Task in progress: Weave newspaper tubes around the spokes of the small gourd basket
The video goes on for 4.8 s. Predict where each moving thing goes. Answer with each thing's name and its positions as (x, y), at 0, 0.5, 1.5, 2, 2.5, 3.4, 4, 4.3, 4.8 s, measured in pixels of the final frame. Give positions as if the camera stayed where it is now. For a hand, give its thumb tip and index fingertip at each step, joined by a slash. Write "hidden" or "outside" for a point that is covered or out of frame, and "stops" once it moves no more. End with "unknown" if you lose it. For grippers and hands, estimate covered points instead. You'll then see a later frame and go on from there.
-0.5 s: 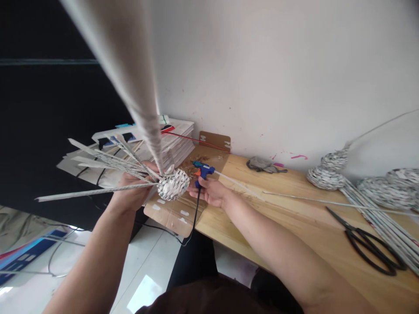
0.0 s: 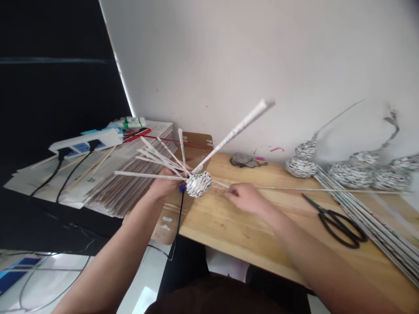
small woven newspaper gourd basket with spokes: (198, 183) (269, 185) (247, 183) (247, 186) (248, 188) stops
long rolled newspaper tube: (324, 190) (363, 199) (347, 177) (344, 176) (342, 179) (339, 176) (337, 174) (334, 174) (332, 175)
left hand: (194, 175)/(190, 172) (266, 173)/(258, 170) (243, 174)/(240, 172) (244, 177)/(242, 174) (249, 180)/(246, 178) stops
right hand: (225, 193)/(230, 196) (268, 177)/(264, 177) (275, 176)/(271, 180) (271, 178)/(269, 182) (269, 181)/(265, 184) (265, 182)/(264, 186) stops

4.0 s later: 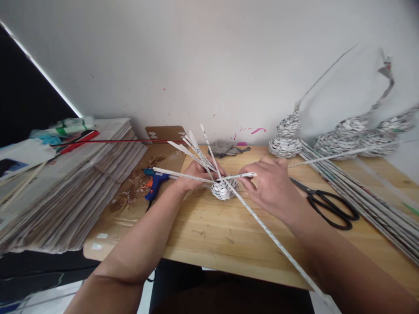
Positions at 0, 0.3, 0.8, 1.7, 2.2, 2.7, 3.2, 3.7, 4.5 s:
long rolled newspaper tube: (327, 157) (324, 158) (321, 159) (317, 159) (317, 159) (317, 159) (310, 173) stops
left hand: (224, 179)/(220, 173) (224, 180)/(220, 174) (224, 178)/(219, 173) (224, 178)/(220, 173) (224, 178)/(220, 173) (224, 178)/(220, 173) (229, 184)/(224, 178) (230, 184)/(227, 180) (232, 186)/(228, 183)
right hand: (242, 176)/(243, 181) (242, 177)/(241, 180) (241, 176)/(240, 180) (241, 177)/(240, 180) (241, 177)/(241, 180) (241, 177)/(240, 180) (237, 182)/(235, 184) (239, 182)/(237, 186) (239, 176)/(250, 193)

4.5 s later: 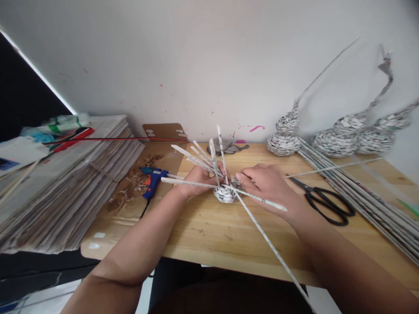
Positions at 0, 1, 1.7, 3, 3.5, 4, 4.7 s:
small woven newspaper gourd basket with spokes: (226, 193) (225, 184) (227, 189) (232, 176) (229, 183) (228, 186) (228, 187)
long rolled newspaper tube: (311, 172) (308, 162) (306, 164) (309, 157) (303, 163) stops
left hand: (231, 184)/(227, 180) (222, 172)/(221, 170) (227, 179)/(226, 177) (227, 170)/(225, 170) (230, 174)/(228, 174) (232, 176)/(229, 175) (231, 177)/(228, 175)
right hand: (238, 174)/(248, 190) (245, 173)/(248, 181) unknown

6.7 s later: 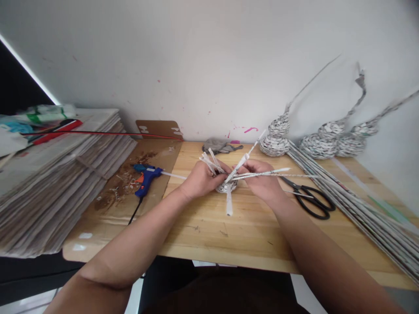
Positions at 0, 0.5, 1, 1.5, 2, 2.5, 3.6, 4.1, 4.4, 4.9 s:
long rolled newspaper tube: (291, 191) (295, 193) (294, 192) (294, 192) (280, 174) (268, 159) (258, 161) stops
left hand: (226, 176)/(233, 176) (227, 177)/(231, 183) (228, 177)/(231, 182) (227, 178)/(229, 181) (225, 177)/(228, 172) (218, 169)/(220, 169) (220, 166)/(220, 167) (223, 180)/(225, 171) (223, 178)/(223, 171) (218, 178)/(222, 173)

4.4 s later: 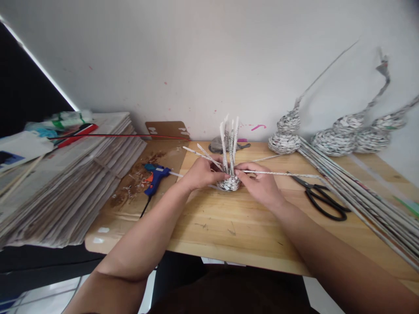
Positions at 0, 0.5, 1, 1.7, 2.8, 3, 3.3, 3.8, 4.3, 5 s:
long rolled newspaper tube: (264, 159) (264, 158) (264, 159) (258, 159) (233, 146) (234, 144) (234, 150) (235, 151) (232, 148) (232, 148)
left hand: (230, 177)/(230, 170) (225, 177)/(229, 172) (228, 171)/(228, 171) (225, 178)/(224, 174) (220, 177)/(221, 173) (223, 176)/(223, 172) (222, 178)/(223, 174) (225, 177)/(225, 174) (223, 176)/(223, 173) (223, 179)/(221, 175)
right hand: (236, 171)/(233, 171) (236, 171)/(234, 171) (236, 173)/(232, 173) (232, 175)/(229, 176) (227, 188)/(223, 167) (218, 197)/(217, 173) (220, 189)/(220, 170) (221, 190)/(224, 170) (223, 199)/(224, 167) (228, 179)/(228, 170)

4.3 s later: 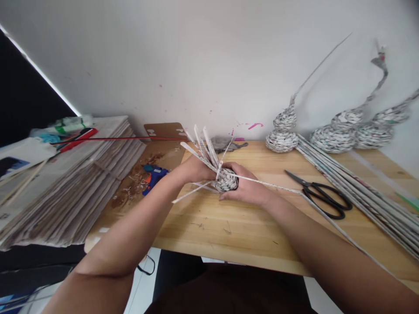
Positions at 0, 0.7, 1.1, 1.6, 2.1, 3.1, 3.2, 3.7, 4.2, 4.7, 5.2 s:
long rolled newspaper tube: (227, 148) (227, 148) (226, 150) (232, 150) (287, 107) (313, 121) (308, 120) (288, 121) (315, 145) (321, 220) (324, 211)
left hand: (218, 176)/(218, 173) (218, 179)/(216, 175) (217, 175)/(217, 175) (223, 176)/(219, 176) (225, 175)/(223, 175) (224, 171)/(224, 169) (227, 171)/(226, 169) (226, 173)/(226, 171) (227, 172)/(226, 171) (230, 172)/(230, 174) (228, 176)/(230, 176)
right hand: (219, 199)/(220, 167) (223, 179)/(223, 170) (228, 175)/(228, 177) (225, 173)/(224, 169) (228, 169)/(232, 173) (240, 157)/(237, 171) (235, 167)/(232, 168) (229, 174)/(228, 176) (236, 166)/(238, 168) stops

